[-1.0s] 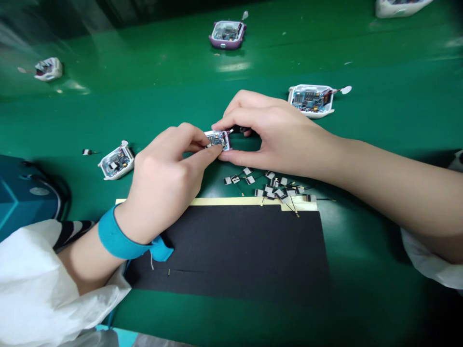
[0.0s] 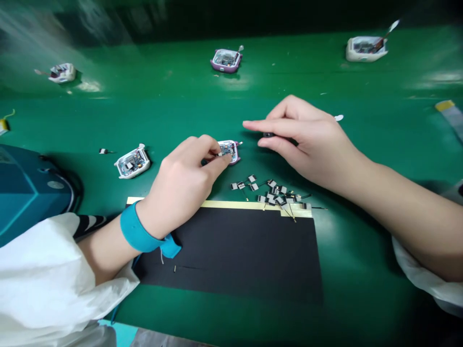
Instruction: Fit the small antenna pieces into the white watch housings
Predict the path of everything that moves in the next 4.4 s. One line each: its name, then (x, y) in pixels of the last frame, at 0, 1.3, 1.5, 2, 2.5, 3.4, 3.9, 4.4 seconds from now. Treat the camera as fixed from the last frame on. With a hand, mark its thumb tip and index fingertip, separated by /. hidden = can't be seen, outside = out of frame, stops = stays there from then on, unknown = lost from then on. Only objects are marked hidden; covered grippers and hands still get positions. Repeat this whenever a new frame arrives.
black pry tool: (269, 135) (243, 143) (242, 146) (238, 141) (257, 119) (258, 125) (244, 140) (241, 143)
left hand: (230, 160)/(228, 159) (229, 160)/(227, 164) (228, 159)/(226, 165) (224, 158)/(223, 167) (225, 158)/(230, 159) (224, 159)/(234, 160) (227, 159)/(227, 160) (225, 158)/(224, 162)
right hand: (259, 140)/(246, 129) (235, 148)/(250, 149) (233, 151)/(249, 154) (222, 151)/(244, 149) (246, 120)/(276, 126) (248, 122)/(274, 127) (233, 146)/(260, 149) (227, 152)/(252, 153)

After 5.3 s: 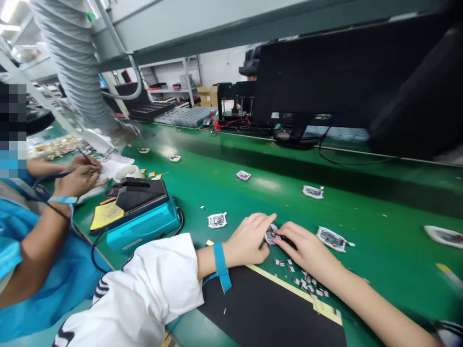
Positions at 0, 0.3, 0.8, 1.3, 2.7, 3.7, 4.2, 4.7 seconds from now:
purple watch housing: (271, 235) (273, 237) (276, 237) (281, 239) (272, 228) (271, 236) (271, 236) (249, 203)
purple watch housing: (244, 175) (244, 175) (244, 175) (244, 175) (244, 175) (244, 175) (244, 175) (256, 194)
left hand: (266, 244)/(278, 217) (274, 248)/(280, 217) (274, 248)/(281, 218) (274, 249)/(279, 217) (273, 238)/(268, 213) (272, 245)/(273, 221) (271, 249)/(281, 232) unknown
right hand: (277, 238)/(274, 236) (276, 238)/(277, 238) (280, 233)/(279, 234) (281, 233)/(278, 235) (274, 234)/(269, 222) (269, 230)/(268, 233) (224, 170)/(228, 167) (253, 195)/(256, 190)

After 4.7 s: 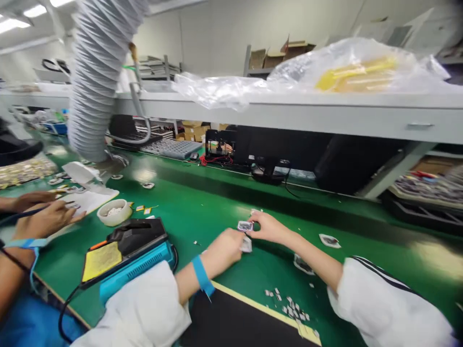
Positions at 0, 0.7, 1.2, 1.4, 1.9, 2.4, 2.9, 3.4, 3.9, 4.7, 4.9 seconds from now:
purple watch housing: (242, 238) (222, 208) stops
purple watch housing: (245, 227) (261, 256) (261, 256) (261, 256) (262, 254) (261, 255) (257, 258) stops
white watch housing: (255, 212) (255, 211) (261, 219) (265, 220) (271, 230) (279, 243) (288, 258) stops
black pry tool: hidden hidden hidden hidden (277, 257) (273, 258) (269, 258) stops
right hand: (244, 229)/(246, 224) (257, 213)/(258, 210) (260, 222)/(261, 218) (266, 224)/(268, 221) (271, 259)/(268, 251) (263, 264)/(260, 250) (263, 272)/(261, 249) (256, 269)/(256, 257) (256, 267)/(257, 257) (256, 272)/(257, 258) (256, 272)/(257, 257)

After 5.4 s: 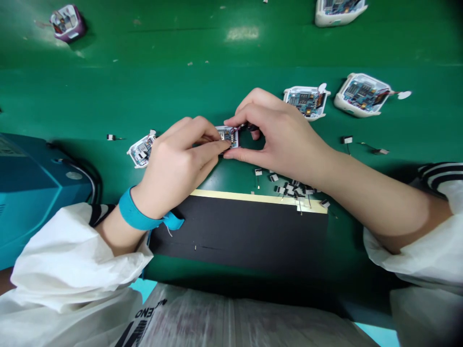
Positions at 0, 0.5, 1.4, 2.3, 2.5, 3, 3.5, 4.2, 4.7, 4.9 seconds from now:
purple watch housing: (227, 138) (225, 140) (211, 145) (212, 146) (209, 169) (211, 164) (204, 172) (192, 177) (198, 170) (190, 172)
black pry tool: (247, 126) (257, 112) (240, 137) (235, 128) (285, 108) hidden hidden hidden hidden hidden
left hand: (224, 151)/(232, 147) (224, 150)/(230, 148) (220, 151)/(220, 154) (221, 161)/(226, 150) (225, 170)/(229, 127) (229, 174)/(235, 115) (231, 176)/(223, 103) (232, 177)/(219, 112) (232, 174)/(221, 117) (232, 174)/(223, 118)
right hand: (226, 157)/(227, 129) (238, 138)/(231, 121) (231, 144)/(243, 148) (231, 137)/(252, 141) (259, 122)/(263, 125) (229, 157)/(235, 157) (226, 150)/(236, 152) (223, 146)/(222, 147) (222, 142)/(230, 146) (223, 149)/(231, 154)

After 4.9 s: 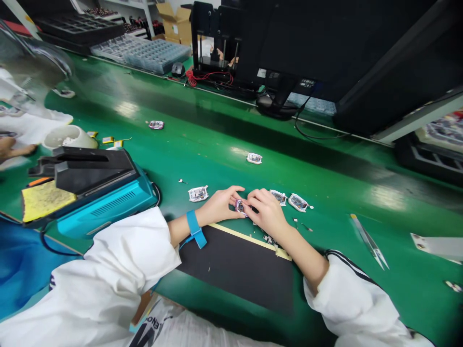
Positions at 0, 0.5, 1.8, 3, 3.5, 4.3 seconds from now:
purple watch housing: (242, 206) (243, 206) (221, 154) (217, 153) stops
white watch housing: (254, 158) (254, 158) (258, 165) (253, 203) (241, 205) (242, 204)
left hand: (246, 218)/(247, 191) (245, 217)/(245, 191) (227, 151)/(224, 145) (250, 199)/(248, 200) (242, 207)/(243, 206) (242, 208)/(244, 207)
right hand: (245, 204)/(246, 208) (244, 202)/(244, 203) (250, 174)/(255, 167) (259, 216)/(260, 198) (247, 203)/(244, 199) (246, 213)/(243, 199)

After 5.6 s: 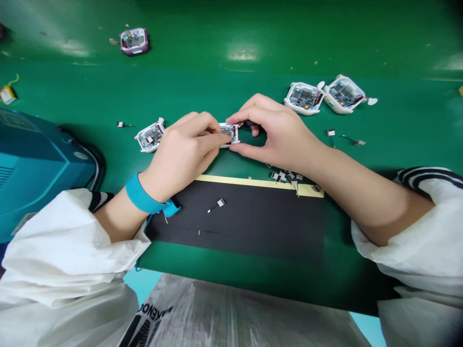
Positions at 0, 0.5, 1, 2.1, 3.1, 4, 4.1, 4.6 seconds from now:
black pry tool: (247, 123) (248, 124) (248, 124) (249, 124) (277, 118) stops
right hand: (230, 150)/(229, 126) (230, 149)/(228, 125) (232, 150)/(227, 127) (232, 149)/(229, 127) (254, 122)/(245, 107) (248, 126)/(241, 114) (250, 125)/(243, 112) (251, 124)/(245, 110)

